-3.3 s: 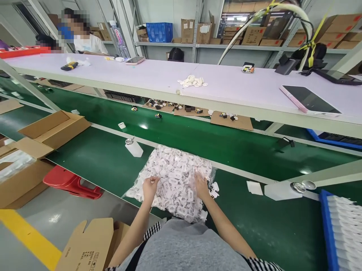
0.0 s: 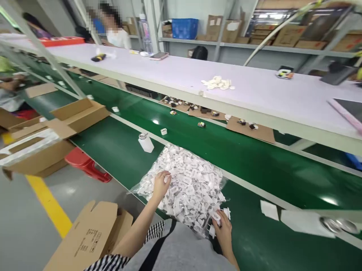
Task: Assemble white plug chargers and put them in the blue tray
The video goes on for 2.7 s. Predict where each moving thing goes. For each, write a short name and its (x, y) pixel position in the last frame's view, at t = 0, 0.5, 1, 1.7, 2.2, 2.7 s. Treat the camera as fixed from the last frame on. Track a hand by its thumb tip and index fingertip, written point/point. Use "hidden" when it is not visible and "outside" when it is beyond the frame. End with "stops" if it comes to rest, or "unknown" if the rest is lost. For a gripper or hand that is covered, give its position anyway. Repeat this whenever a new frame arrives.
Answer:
white charger body: (164, 131) (164, 131) (188, 129) (272, 248) stops
white plug cap: (217, 218) (230, 213) (244, 207) (266, 242) (259, 241) (260, 243)
left hand: (170, 175)/(170, 174) (168, 138)/(163, 134) (185, 137)/(185, 134) (253, 242)/(257, 233) (256, 244)/(257, 234) (254, 243)/(254, 241)

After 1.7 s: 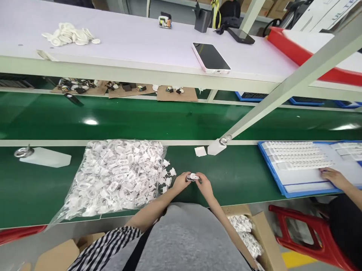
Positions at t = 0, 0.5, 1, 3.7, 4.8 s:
white charger body: (192, 178) (193, 179) (195, 179) hidden (200, 170)
white charger body: hidden hidden hidden (74, 127) (186, 178)
white plug cap: hidden hidden hidden (157, 160) (186, 177)
left hand: (189, 181)/(191, 173) (191, 181)/(191, 174) (190, 181)/(190, 180) (39, 123)/(42, 116) (185, 180)/(185, 174)
right hand: (196, 178)/(194, 175) (194, 180)/(192, 176) (194, 180)/(193, 177) (153, 163)/(155, 160) (188, 178)/(185, 175)

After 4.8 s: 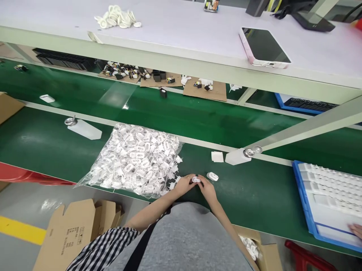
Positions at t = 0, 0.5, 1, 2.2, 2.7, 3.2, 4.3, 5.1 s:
white charger body: (196, 181) (199, 180) (197, 185) hidden hidden hidden (213, 181) (213, 181)
white charger body: (48, 99) (48, 99) (48, 99) (48, 99) (95, 113) (99, 110) (192, 181) (194, 177)
left hand: (195, 182)/(195, 175) (195, 181)/(196, 182) (190, 180)/(194, 176) (87, 147)/(96, 150) (60, 104)/(59, 99) (64, 98)/(65, 95) (190, 184)/(192, 176) (191, 176)/(192, 175)

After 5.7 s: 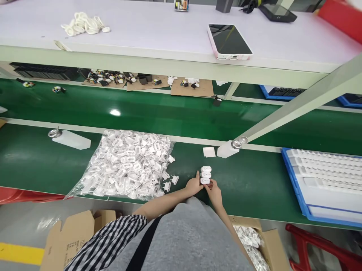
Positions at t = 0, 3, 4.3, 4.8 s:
white charger body: hidden (67, 167) (60, 166) (53, 176)
white plug cap: hidden hidden (37, 162) (37, 174)
left hand: (203, 185)/(199, 174) (33, 158)/(41, 154) (35, 165)/(37, 164) (30, 176)/(43, 166)

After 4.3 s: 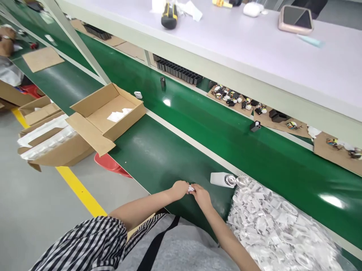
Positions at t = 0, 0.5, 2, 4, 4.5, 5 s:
white charger body: (191, 190) (189, 200) hidden outside stops
white charger body: (138, 95) (138, 95) (138, 95) hidden outside outside
white plug cap: (191, 189) (190, 204) hidden hidden hidden hidden
left hand: (187, 190)/(188, 189) (187, 205)/(192, 194) outside unknown
right hand: (192, 189)/(189, 185) (195, 207)/(190, 197) unknown

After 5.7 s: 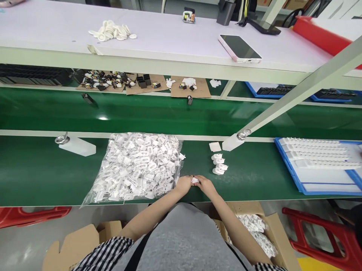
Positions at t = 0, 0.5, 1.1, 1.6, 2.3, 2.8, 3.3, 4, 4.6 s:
white charger body: (222, 167) (222, 167) (222, 167) (218, 165) (248, 175) (307, 164) (304, 163) (305, 167) hidden
white charger body: (218, 172) (218, 172) (218, 172) (219, 170) (248, 180) (305, 165) (302, 164) (309, 170) hidden
white charger body: (195, 181) (197, 178) (221, 175) (224, 174) (254, 183) (308, 165) (307, 163) (317, 171) hidden
left hand: (192, 182)/(192, 177) (192, 179)/(192, 180) (219, 180)/(212, 158) (226, 178)/(220, 155) (257, 187)/(258, 172) (306, 175)/(302, 172) (307, 167)/(304, 160) (246, 176)/(242, 176) (225, 161)/(220, 153)
right hand: (196, 182)/(192, 177) (196, 182)/(193, 177) (223, 180)/(229, 167) (225, 180)/(224, 158) (257, 188)/(259, 169) (308, 163)/(322, 164) (310, 161)/(310, 162) (313, 167)/(314, 168) (288, 167)/(288, 165)

